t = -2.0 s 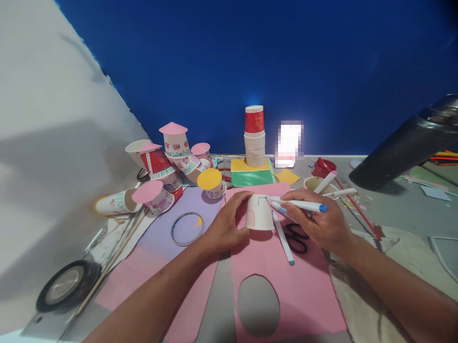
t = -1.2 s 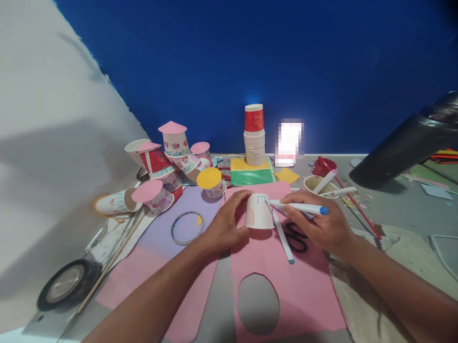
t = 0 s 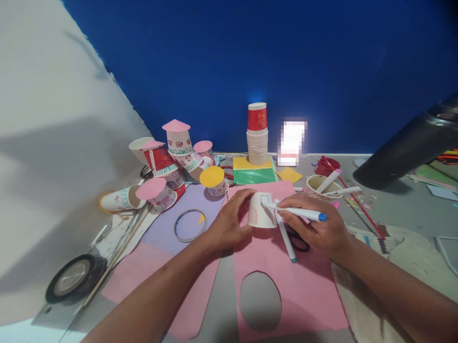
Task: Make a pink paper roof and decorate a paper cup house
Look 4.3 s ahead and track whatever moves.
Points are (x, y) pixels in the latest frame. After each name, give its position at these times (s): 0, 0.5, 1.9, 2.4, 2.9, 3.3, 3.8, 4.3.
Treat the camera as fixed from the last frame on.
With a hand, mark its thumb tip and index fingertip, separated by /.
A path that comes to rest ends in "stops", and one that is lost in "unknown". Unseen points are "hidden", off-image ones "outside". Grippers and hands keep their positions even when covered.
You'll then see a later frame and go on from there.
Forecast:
white marker with blue end: (295, 211) (298, 210) (295, 207) (302, 204) stops
right hand: (284, 210)/(277, 210) (286, 208)/(279, 210) (283, 206)/(279, 207) (291, 202)/(286, 205) (286, 202)/(281, 203) (286, 206)/(281, 209) (288, 202)/(283, 204) (288, 204)/(284, 208)

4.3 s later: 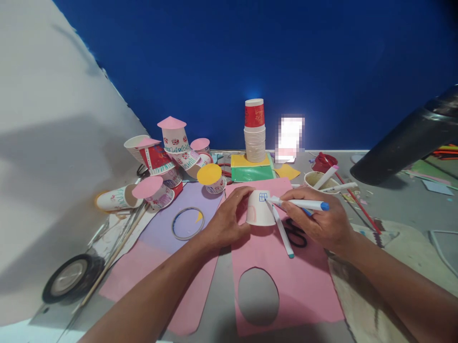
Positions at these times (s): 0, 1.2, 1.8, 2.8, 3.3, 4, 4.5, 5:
white marker with blue end: (297, 203) (298, 202) (298, 199) (297, 202) (297, 204) (305, 195) (297, 202) (298, 202)
right hand: (285, 200)/(280, 205) (285, 200)/(280, 204) (286, 197)/(281, 200) (284, 201)/(280, 202) (284, 201)/(279, 204) (292, 194)/(287, 197) (285, 202)/(280, 204) (286, 200)/(281, 203)

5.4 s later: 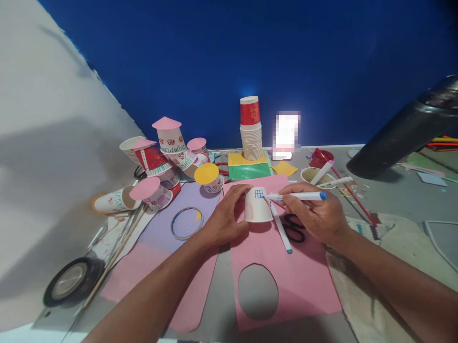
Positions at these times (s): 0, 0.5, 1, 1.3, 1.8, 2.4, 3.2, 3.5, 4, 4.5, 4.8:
white paper cup with drawn door and windows: (258, 205) (258, 205) (259, 203) (261, 206) (267, 207) (259, 193) (267, 204) (272, 217) (256, 203) (255, 206) (256, 207)
white marker with blue end: (295, 196) (295, 197) (302, 189) (284, 189) (281, 191) (295, 186) (291, 184) (291, 190) (306, 202) (298, 219) (298, 216)
left hand: (248, 222)/(255, 191) (249, 223)/(255, 191) (253, 222)/(254, 187) (252, 226)/(257, 189) (269, 235)/(255, 183) (256, 205)/(238, 179) (265, 229)/(246, 175) (260, 241)/(266, 188) (254, 224)/(254, 185) (255, 226)/(256, 187) (262, 229)/(258, 188)
right hand: (285, 193)/(279, 198) (284, 194)/(280, 199) (289, 192)/(282, 185) (270, 221)/(271, 186) (273, 219)/(269, 187) (275, 207)/(279, 188) (285, 190)/(285, 197) (286, 197)/(287, 204) (289, 207)/(282, 196) (285, 220)/(276, 220) (286, 219)/(275, 218)

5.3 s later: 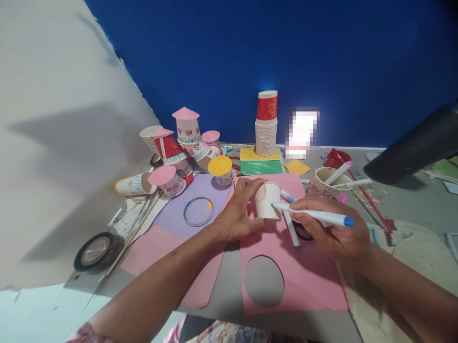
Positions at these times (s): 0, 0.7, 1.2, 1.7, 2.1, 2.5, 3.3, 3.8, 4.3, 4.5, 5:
white marker with blue end: (313, 213) (314, 216) (315, 214) (320, 210) (322, 209) (323, 210) (319, 217) (316, 219) (317, 217) (321, 214) (330, 209)
right hand: (298, 214)/(288, 214) (299, 217)/(289, 218) (299, 214)/(289, 215) (305, 208)/(297, 209) (307, 207)/(299, 206) (308, 209)/(300, 210) (303, 215)/(292, 216) (300, 216)/(291, 218) (302, 215)/(293, 217) (305, 212)/(297, 215) (311, 206)/(303, 212)

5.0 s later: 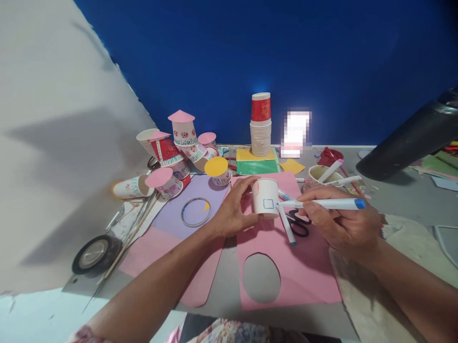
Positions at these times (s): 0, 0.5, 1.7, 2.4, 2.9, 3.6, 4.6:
white marker with blue end: (321, 204) (309, 211) (312, 209) (315, 207) (317, 207) (315, 206) (319, 188)
right hand: (304, 202)/(296, 208) (295, 209)/(287, 211) (297, 207)/(290, 211) (300, 204)/(292, 208) (300, 205)/(293, 211) (299, 204)/(293, 208) (305, 190)/(297, 182)

